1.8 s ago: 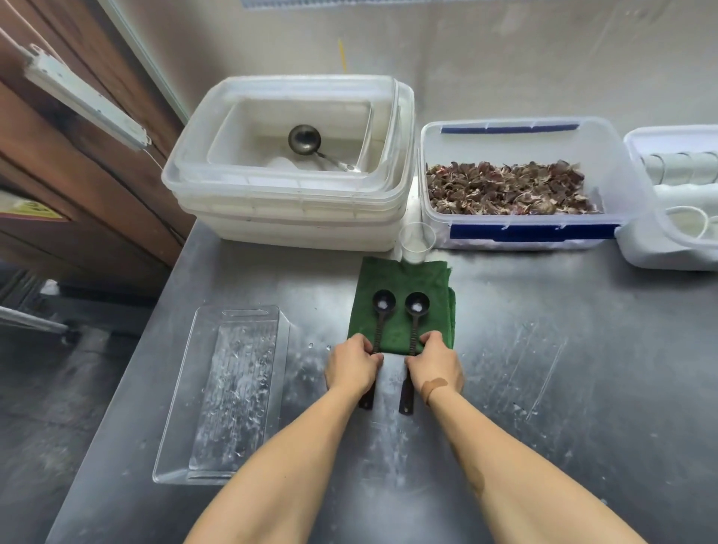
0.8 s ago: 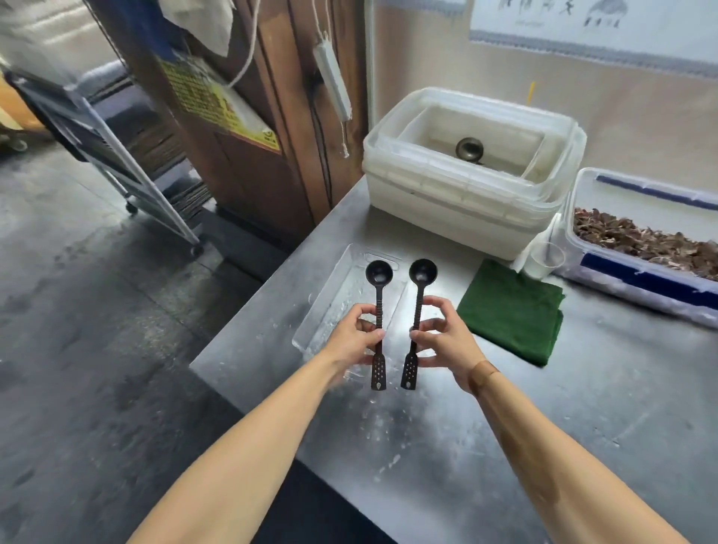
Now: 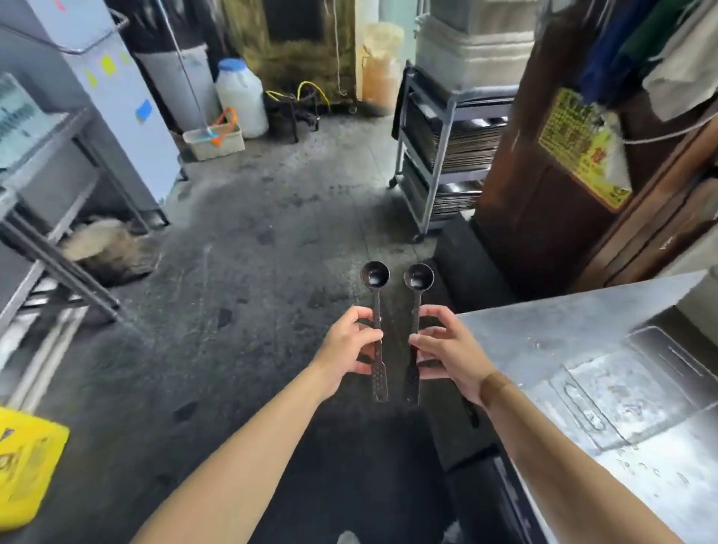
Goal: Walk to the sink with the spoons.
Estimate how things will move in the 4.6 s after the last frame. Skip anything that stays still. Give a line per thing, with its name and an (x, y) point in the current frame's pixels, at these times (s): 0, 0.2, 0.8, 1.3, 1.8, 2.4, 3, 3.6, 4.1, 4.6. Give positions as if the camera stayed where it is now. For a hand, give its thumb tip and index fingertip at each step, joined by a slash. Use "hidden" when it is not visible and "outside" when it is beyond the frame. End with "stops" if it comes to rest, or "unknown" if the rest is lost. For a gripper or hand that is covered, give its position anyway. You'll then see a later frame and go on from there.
dark long-handled measuring spoon: (377, 330) (293, 335) (79, 380) outside outside outside outside hidden hidden hidden
dark long-handled measuring spoon: (415, 332) (321, 329) (93, 354) outside outside outside hidden hidden hidden hidden
left hand: (375, 332)/(376, 323) (291, 339)/(293, 329) (82, 381)/(81, 378) outside outside outside outside unknown
right hand: (406, 340)/(405, 318) (319, 335)/(315, 315) (113, 360)/(94, 348) outside outside outside outside unknown

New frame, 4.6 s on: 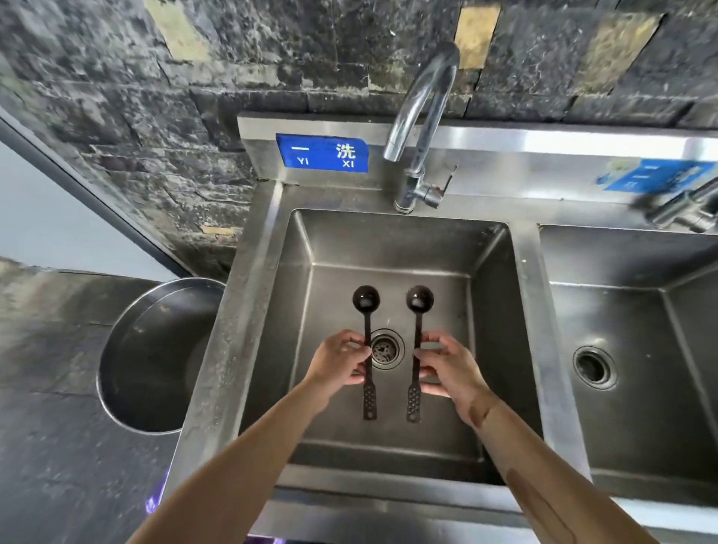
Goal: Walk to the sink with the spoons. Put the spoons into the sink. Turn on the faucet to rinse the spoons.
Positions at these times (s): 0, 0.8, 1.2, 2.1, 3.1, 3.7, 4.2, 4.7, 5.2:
dark long-handled measuring spoon: (368, 352) (358, 376) (356, 394) stops
dark long-handled measuring spoon: (416, 353) (407, 387) (402, 405) stops
left hand: (369, 351)/(368, 343) (357, 379)/(358, 375) (352, 399)/(353, 395) (357, 377)/(349, 383) (298, 212)/(294, 193) (291, 213)/(293, 196) (290, 214)/(293, 196) (290, 213)/(293, 195) (295, 226)/(296, 209)
right hand: (416, 352)/(412, 341) (411, 391)/(409, 383) (407, 410)/(406, 402) (410, 377)/(409, 384) (436, 178)/(466, 169) (452, 172)/(453, 180) (455, 173)/(449, 181) (456, 176)/(450, 182) (448, 183)/(450, 188)

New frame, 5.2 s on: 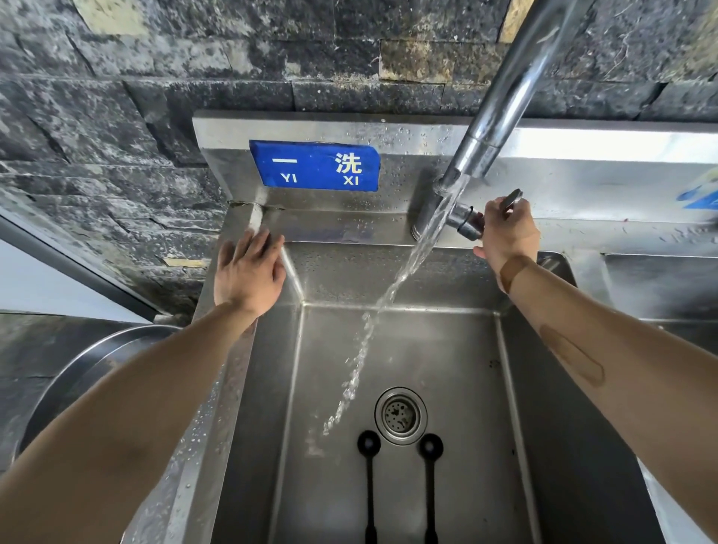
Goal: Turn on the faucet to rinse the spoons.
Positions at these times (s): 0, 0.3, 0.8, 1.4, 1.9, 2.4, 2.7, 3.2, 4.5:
dark long-handled measuring spoon: (370, 490) (370, 490) (370, 490) (372, 493) (366, 466) (350, 454) (341, 465) (329, 457) (328, 442)
left hand: (279, 265)/(280, 242) (306, 341)/(306, 320) (343, 464)/(338, 461) (381, 489)/(374, 483) (379, 458)/(381, 458) (362, 448)/(363, 449) (354, 459)/(355, 460) (341, 454)/(343, 454) (315, 461)/(337, 473)
right hand: (493, 204)/(493, 210) (455, 290)/(457, 283) (401, 456)/(400, 436) (377, 480)/(373, 469) (378, 440)/(376, 414) (362, 393)/(357, 373) (348, 394)/(350, 380) (347, 393)/(343, 381) (363, 401)/(347, 366)

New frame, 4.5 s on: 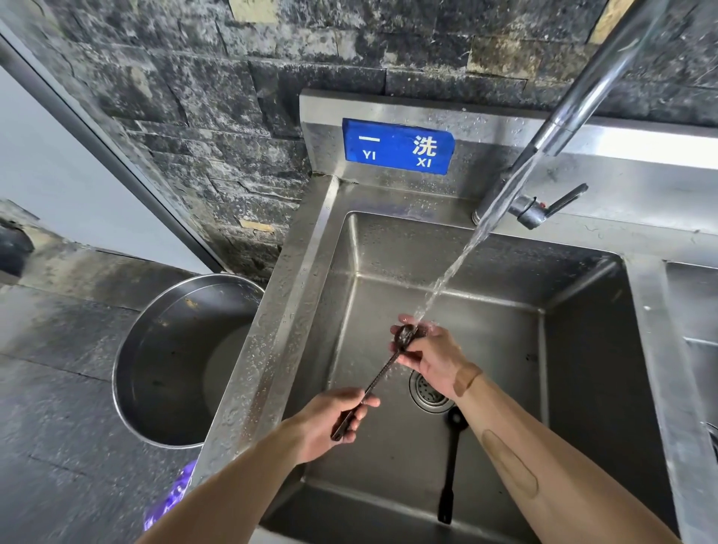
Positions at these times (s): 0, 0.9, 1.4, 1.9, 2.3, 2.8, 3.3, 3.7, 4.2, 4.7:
dark long-handled measuring spoon: (375, 381) (382, 376) (378, 376) (393, 357) (412, 326) (425, 306) (389, 352) (381, 364) (379, 375) (405, 392)
left hand: (362, 395)/(380, 408) (372, 396)/(373, 405) (370, 398)/(372, 408) (389, 374)/(394, 382) (415, 317)/(419, 336) (400, 361)/(410, 342) (387, 379)/(392, 371) (377, 380)/(380, 386) (377, 394)/(382, 400) (397, 400)/(407, 404)
right hand: (409, 355)/(397, 325) (414, 320)/(399, 322) (410, 322)/(394, 317) (401, 324)/(414, 295) (418, 307)/(435, 253) (433, 284)/(451, 236) (397, 324)/(409, 297) (419, 310)/(400, 320) (410, 324)/(399, 333) (429, 367)/(438, 346)

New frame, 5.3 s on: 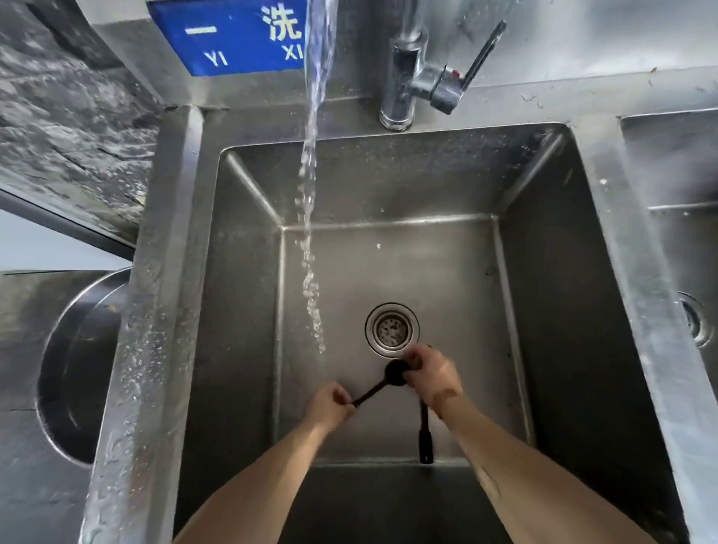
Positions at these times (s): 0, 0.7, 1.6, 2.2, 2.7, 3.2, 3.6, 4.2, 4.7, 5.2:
dark long-handled measuring spoon: (362, 398) (364, 414) (359, 419) stops
dark long-handled measuring spoon: (424, 414) (424, 414) (426, 400) (440, 382) (391, 342) (303, 358) (289, 381) (282, 381) stops
left hand: (350, 411)/(351, 406) (354, 420)/(355, 419) (423, 417)/(417, 414) (434, 415)/(438, 409) (380, 377)/(395, 368) (290, 403)/(309, 391) (273, 420)/(293, 412) (272, 414)/(290, 405) (275, 408)/(293, 400) (271, 405)/(281, 383)
right hand: (408, 380)/(400, 363) (413, 396)/(397, 382) (425, 397)/(425, 381) (440, 365)/(443, 348) (412, 304)/(419, 271) (328, 311)/(333, 271) (317, 316)/(319, 293) (316, 314)/(305, 299) (318, 317)/(305, 295) (293, 316)/(303, 299)

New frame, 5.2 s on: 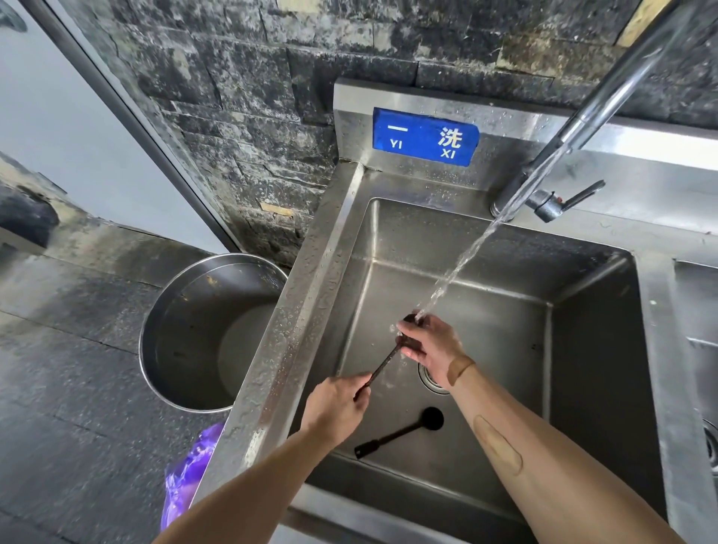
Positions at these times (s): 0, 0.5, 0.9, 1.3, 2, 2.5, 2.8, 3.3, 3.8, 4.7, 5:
dark long-handled measuring spoon: (381, 367) (386, 363) (382, 353) (388, 350) (403, 336) (408, 326) (451, 288) (460, 262) (408, 336) (436, 295) (476, 247)
left hand: (366, 385)/(372, 373) (368, 383)/(373, 392) (363, 374)/(371, 381) (368, 376)/(376, 383) (383, 358)/(391, 366) (393, 348)/(404, 345) (420, 296)/(441, 301) (411, 261)/(446, 277) (393, 357)/(414, 369) (392, 299)/(420, 313) (421, 252)/(454, 266)
right hand: (397, 327)/(404, 318) (402, 342)/(415, 314) (423, 306)/(406, 303) (395, 317)/(404, 303) (446, 285)/(424, 293) (425, 294)/(422, 287) (464, 267)/(462, 254) (474, 240)/(474, 229) (418, 317)/(415, 303) (468, 265)/(465, 241) (509, 220)/(508, 198)

